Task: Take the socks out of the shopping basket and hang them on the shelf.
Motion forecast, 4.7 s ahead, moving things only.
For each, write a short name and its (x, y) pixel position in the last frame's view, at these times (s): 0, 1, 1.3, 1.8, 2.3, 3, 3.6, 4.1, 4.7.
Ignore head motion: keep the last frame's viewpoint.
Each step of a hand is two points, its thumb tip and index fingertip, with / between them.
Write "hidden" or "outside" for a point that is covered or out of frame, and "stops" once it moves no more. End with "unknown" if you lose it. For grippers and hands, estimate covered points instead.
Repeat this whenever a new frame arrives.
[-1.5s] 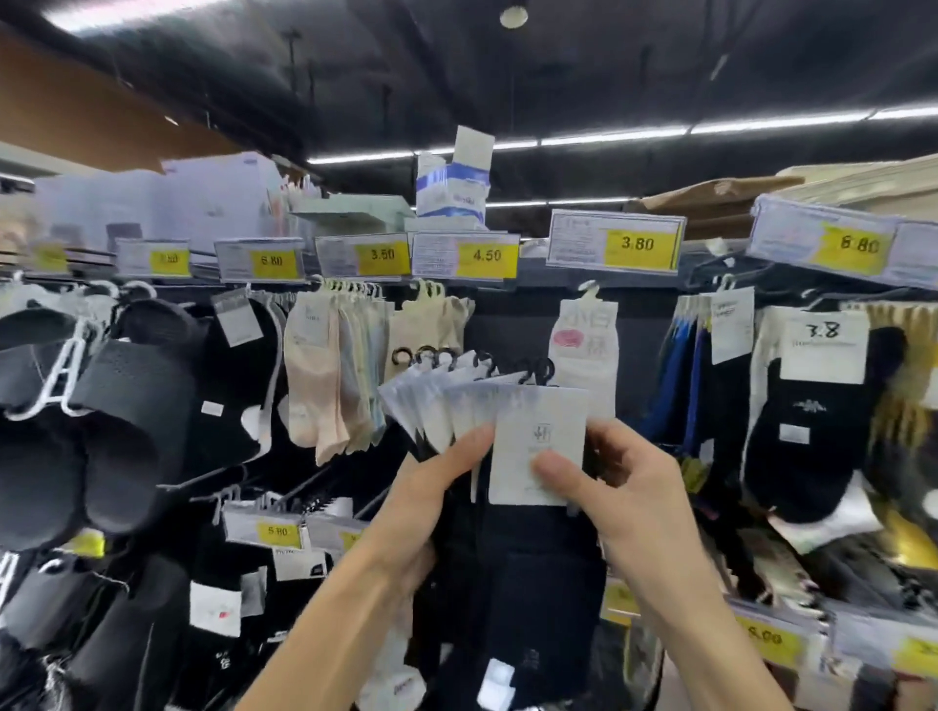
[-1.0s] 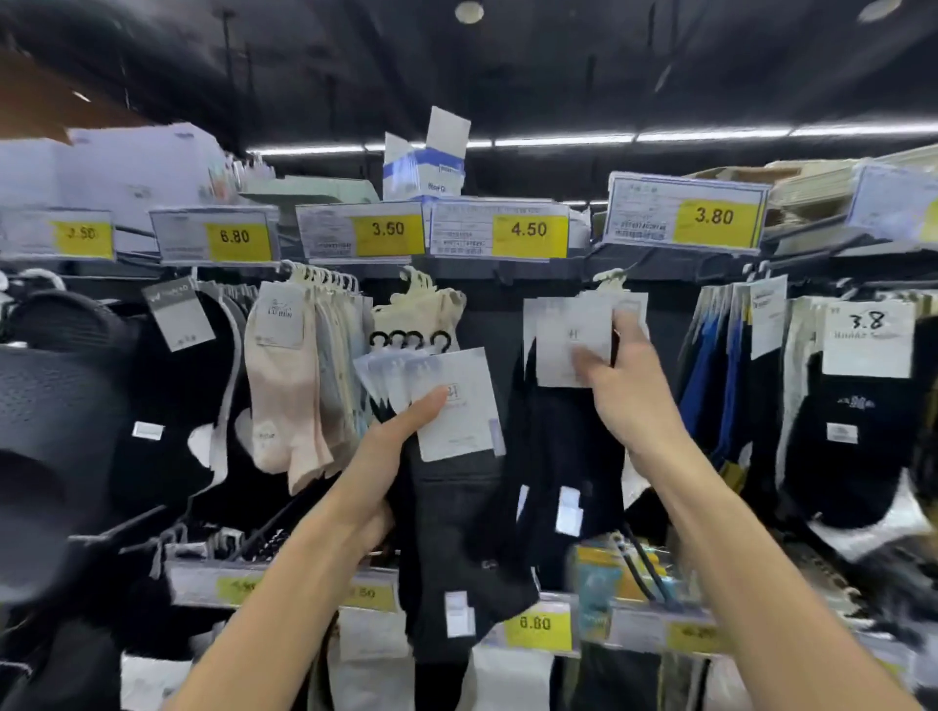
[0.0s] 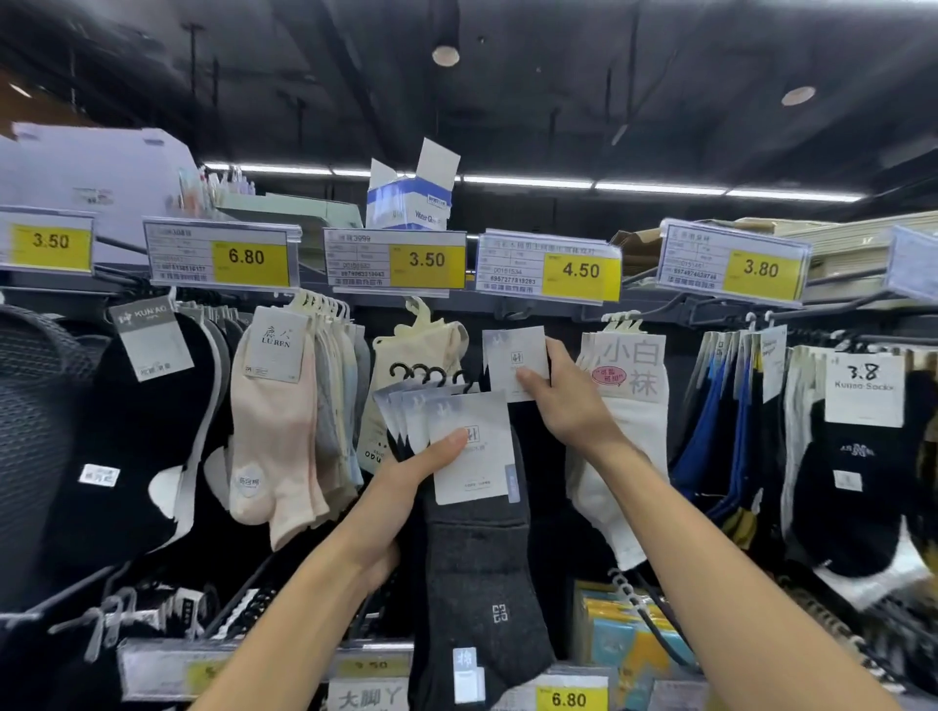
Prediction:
bunch of black socks with white cards: (533, 432) (509, 364) (509, 364) hidden hidden hidden hidden hidden hidden
bunch of dark gray socks with white cards: (479, 545) (475, 529) (505, 463) (514, 437) (491, 441) (491, 441) (491, 441) hidden hidden
small bunch of dark gray socks with white cards: (418, 520) (433, 512) (442, 492) (446, 489) (453, 514) (552, 461) (527, 424) (518, 431) (518, 431)
left hand: (469, 435)/(483, 430) (458, 423)/(471, 408) (444, 416)/(463, 413) (443, 424)/(431, 394) (448, 433)/(454, 416) (462, 437)/(481, 463) (429, 426)/(445, 433) (384, 323)/(415, 351) (377, 318)/(413, 344)
right hand: (520, 369)/(528, 344) (500, 441)/(503, 408) (554, 396)/(553, 376) (529, 365)/(531, 339) (525, 373)/(556, 314) (570, 354)/(570, 328) (533, 372)/(557, 321) (409, 353)/(458, 350) (402, 352)/(396, 348)

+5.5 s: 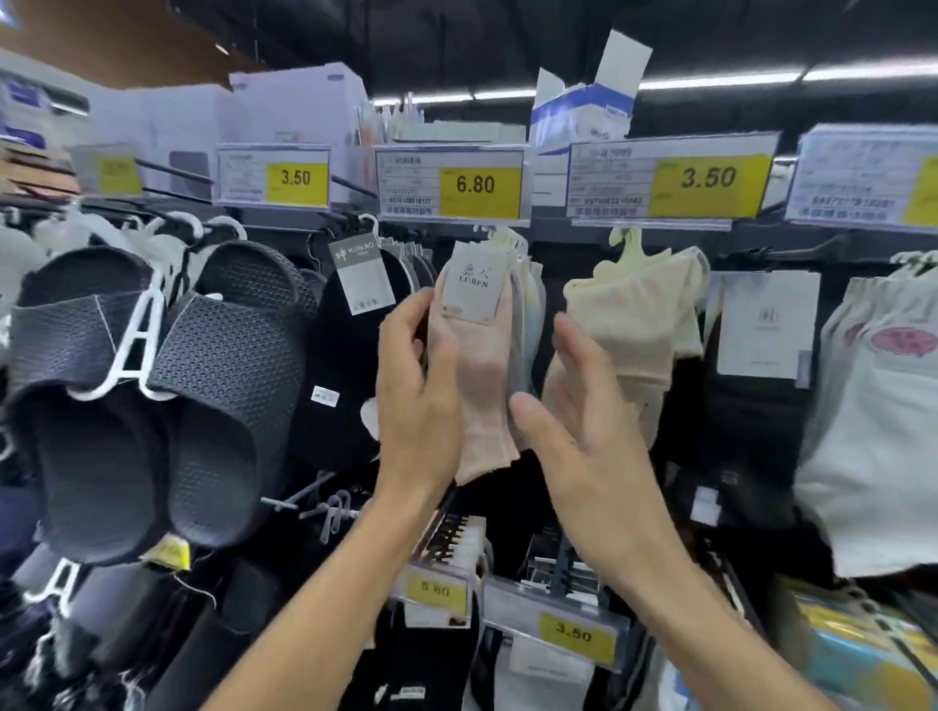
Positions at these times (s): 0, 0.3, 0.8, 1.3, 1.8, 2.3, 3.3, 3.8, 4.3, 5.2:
small bunch of dark gray socks with white cards: (755, 403) (755, 403) (755, 403) (755, 403) (755, 403) (755, 403) (730, 413) (762, 418) (727, 418) (727, 418)
left hand: (448, 329)/(443, 290) (447, 277)/(465, 282) (420, 307)/(433, 278) (346, 249)/(370, 262) (337, 283)/(371, 289) (373, 348)/(328, 282) (745, 306)/(710, 288) (846, 387)/(759, 294) outside/(883, 287) outside/(886, 306)
right hand: (506, 398)/(550, 305) (460, 302)/(535, 280) (461, 312)/(538, 269) (387, 264)/(458, 279) (375, 288)/(404, 280) (367, 332)/(410, 299) (764, 318)/(757, 310) (887, 371)/(882, 316) outside outside

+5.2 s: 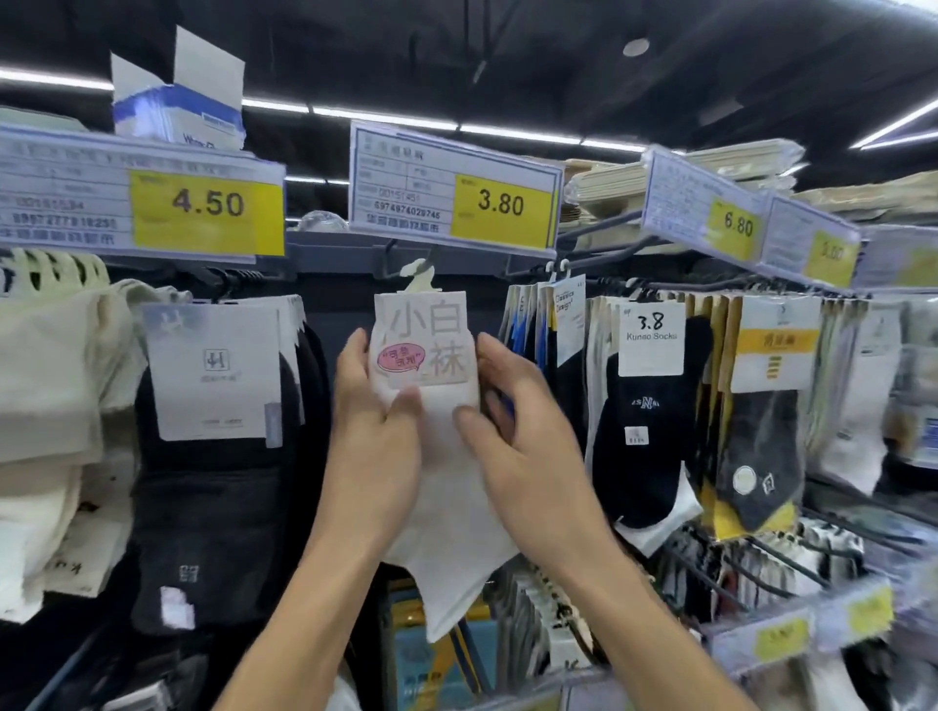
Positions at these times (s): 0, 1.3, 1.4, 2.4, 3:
left hand: (401, 380)/(364, 321) (534, 375)/(508, 311) (538, 379)/(511, 304) (635, 322)/(564, 308) (616, 354)/(590, 330)
right hand: (461, 401)/(468, 330) (596, 399)/(594, 342) (669, 400)/(668, 351) (619, 387)/(625, 334) (661, 389)/(661, 345)

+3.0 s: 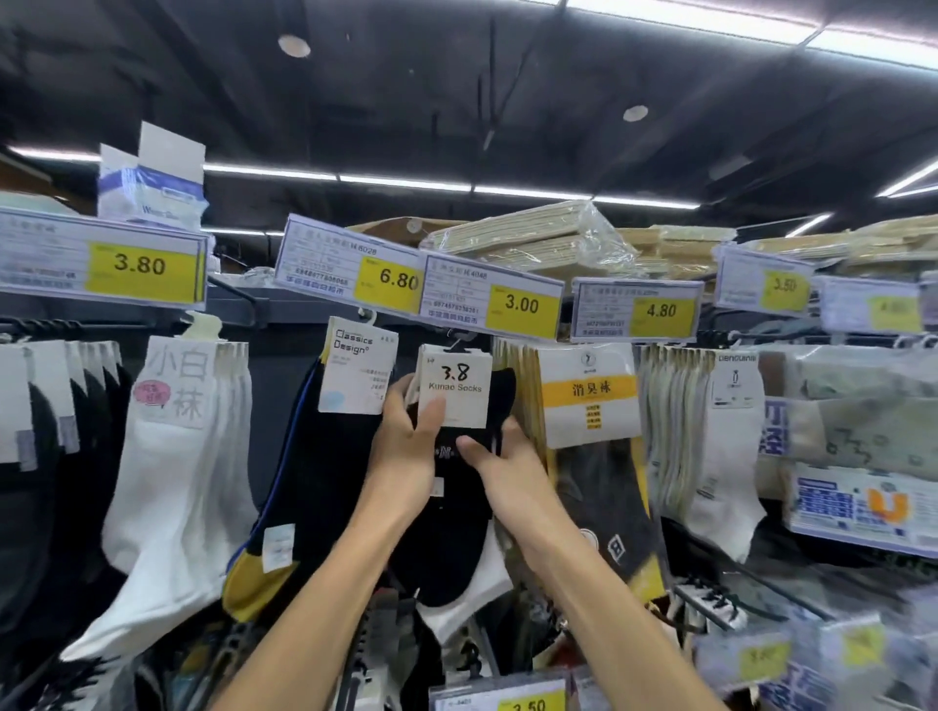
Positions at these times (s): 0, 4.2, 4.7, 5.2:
left hand: (434, 399)/(421, 375) outside/(532, 689) outside outside
right hand: (458, 434)/(465, 391) (561, 706)/(557, 687) outside outside

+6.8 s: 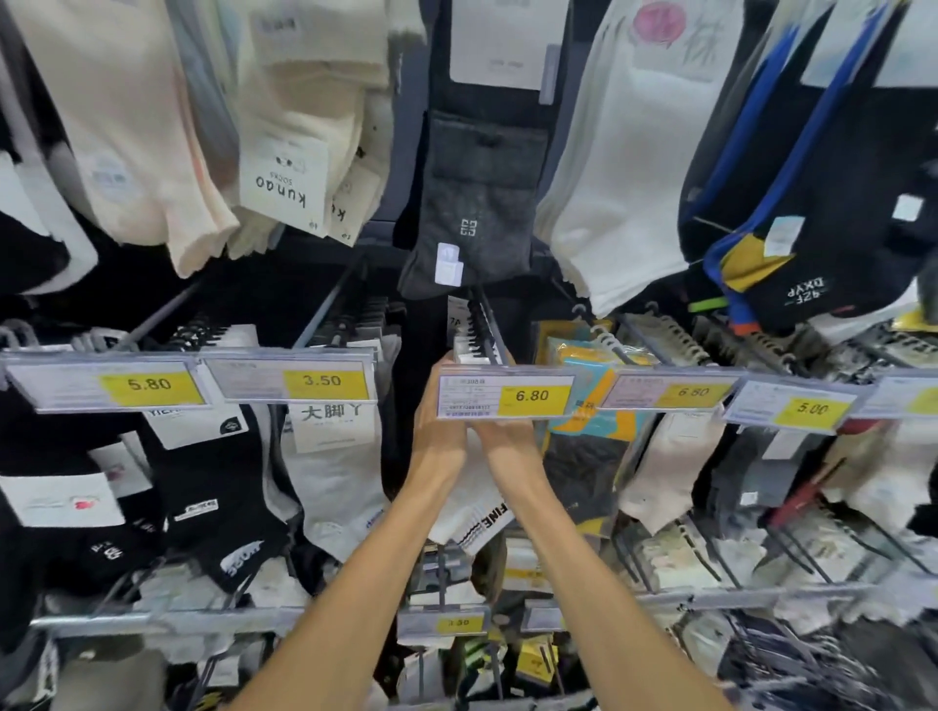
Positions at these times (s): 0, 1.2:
left hand: (450, 390)/(471, 388) (294, 401)/(318, 382)
right hand: (463, 408)/(456, 392) (329, 412)/(391, 345)

